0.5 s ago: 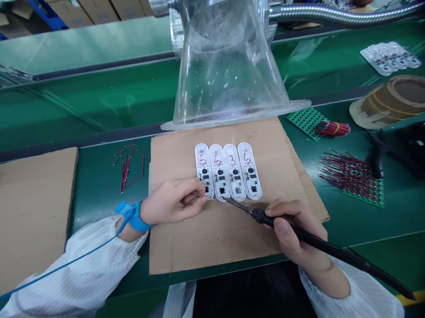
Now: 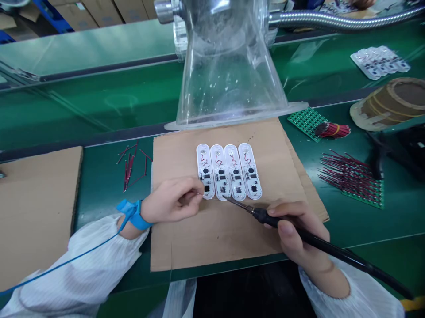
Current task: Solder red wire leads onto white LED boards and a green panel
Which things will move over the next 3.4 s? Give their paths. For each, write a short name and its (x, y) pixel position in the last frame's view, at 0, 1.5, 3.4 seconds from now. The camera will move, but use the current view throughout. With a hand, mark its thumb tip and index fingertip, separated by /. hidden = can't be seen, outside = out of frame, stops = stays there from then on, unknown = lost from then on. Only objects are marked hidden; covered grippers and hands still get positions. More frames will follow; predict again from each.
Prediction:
black soldering iron: (296, 231) (273, 225) (333, 209)
thin silver solder wire: (198, 197) (187, 190) (139, 192)
left hand: (197, 194)/(200, 196) (191, 191)/(187, 192) (146, 185)/(148, 188)
right hand: (273, 222)/(270, 214) (253, 215)/(252, 212) (302, 201)/(303, 188)

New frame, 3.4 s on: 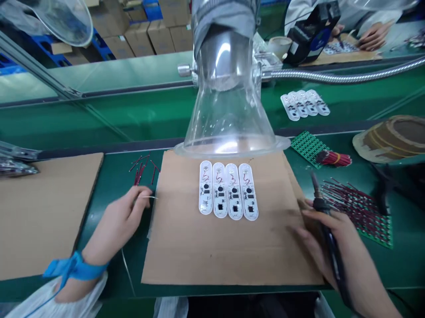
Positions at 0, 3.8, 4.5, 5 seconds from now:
white oval LED board: (290, 107) hidden (180, 131) (212, 194)
white oval LED board: (299, 104) (262, 179) (240, 186) (240, 186)
white oval LED board: (309, 103) (289, 176) (274, 199) (274, 199)
white oval LED board: (319, 102) hidden hidden (271, 159)
left hand: (150, 193)/(152, 196) (204, 125)/(201, 132) (187, 145)/(178, 144) (206, 192)/(197, 194)
right hand: (298, 226)/(301, 213) (263, 166)/(263, 177) (217, 118)/(221, 110) (269, 171)/(265, 161)

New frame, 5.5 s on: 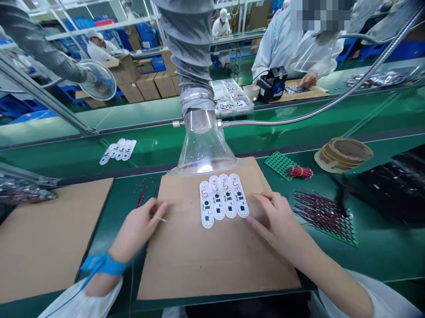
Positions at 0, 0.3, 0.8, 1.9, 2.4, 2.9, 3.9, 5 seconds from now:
thin silver solder wire: (160, 218) (159, 226) hidden (178, 248) (173, 234) (181, 233) (187, 220) (187, 220)
white oval LED board: (239, 195) (243, 205) stops
left hand: (171, 206)/(165, 215) (162, 212)/(158, 220) (231, 226)/(227, 235) (207, 210)/(211, 211) (195, 196)/(193, 199) (205, 197)/(202, 200) (213, 194)/(205, 200) (212, 195)/(207, 198)
right hand: (248, 216)/(247, 198) (258, 212)/(255, 195) (232, 243)/(238, 258) (272, 231)/(262, 217) unknown

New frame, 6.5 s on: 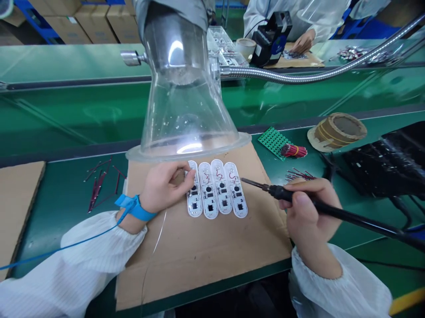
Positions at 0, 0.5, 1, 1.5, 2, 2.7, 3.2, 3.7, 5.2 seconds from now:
black soldering iron: (309, 202) (280, 200) (283, 200) (275, 200) (284, 197) (262, 201) (261, 202) (259, 204) (246, 200)
thin silver solder wire: (165, 216) (166, 215) (166, 216) (165, 218) (146, 220) (148, 222) (146, 222) (145, 221) (142, 220)
left hand: (191, 171)/(189, 173) (194, 172)/(191, 177) (194, 173)/(191, 177) (197, 176)/(195, 180) (172, 175)/(172, 176) (183, 181)/(183, 183) (180, 180)/(178, 182) (178, 180)/(175, 182) (173, 179)/(169, 183)
right hand: (293, 192)/(289, 194) (260, 193)/(260, 192) (266, 192)/(263, 190) (253, 193)/(253, 192) (270, 187)/(265, 191) (246, 194)/(246, 194) (244, 195)/(243, 193) (241, 198)/(241, 194) (229, 194)/(230, 191)

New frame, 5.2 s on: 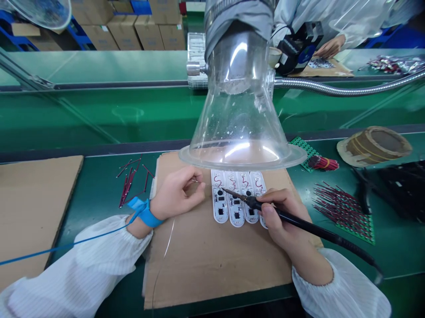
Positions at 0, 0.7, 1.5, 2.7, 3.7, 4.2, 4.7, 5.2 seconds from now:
black soldering iron: (279, 213) (274, 213) (322, 237) (359, 273) (355, 272) (355, 270) (359, 269) (337, 258)
thin silver solder wire: (173, 223) (173, 223) (179, 225) (227, 263) (225, 262) (222, 262) (213, 251) (210, 256)
left hand: (201, 183)/(198, 188) (199, 184)/(196, 188) (206, 183)/(206, 184) (260, 230)/(266, 233) (261, 230)/(263, 233) (260, 230)/(262, 233) (244, 214)/(250, 217) (240, 222)/(241, 228)
right hand: (259, 204)/(259, 201) (251, 205)/(251, 202) (294, 222)/(293, 215) (340, 257)/(329, 253) (331, 255)/(322, 250) (330, 255)/(322, 251) (337, 249)/(325, 246) (317, 242)/(308, 240)

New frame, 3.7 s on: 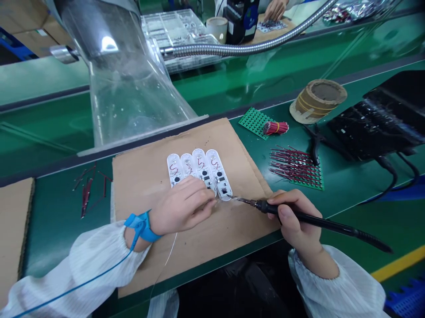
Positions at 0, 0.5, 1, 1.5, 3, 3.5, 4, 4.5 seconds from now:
black soldering iron: (294, 214) (293, 212) (292, 210) (278, 207) (270, 207) (270, 206) (264, 206) (260, 209)
thin silver solder wire: (177, 236) (175, 237) (160, 228) (164, 234) (163, 234) (161, 233) (142, 236) (144, 238)
left hand: (213, 201)/(215, 203) (213, 201)/(215, 203) (192, 190)/(198, 191) (194, 198)/(195, 203) (194, 198)/(195, 202) (187, 196)/(192, 200) (180, 203)/(176, 204) (182, 203)/(180, 205)
right hand: (276, 206)/(270, 204) (275, 206)/(270, 204) (277, 198)/(269, 199) (263, 198)/(257, 198) (251, 206)/(249, 199) (255, 206)/(251, 197) (248, 197)/(242, 198) (243, 200)/(240, 202)

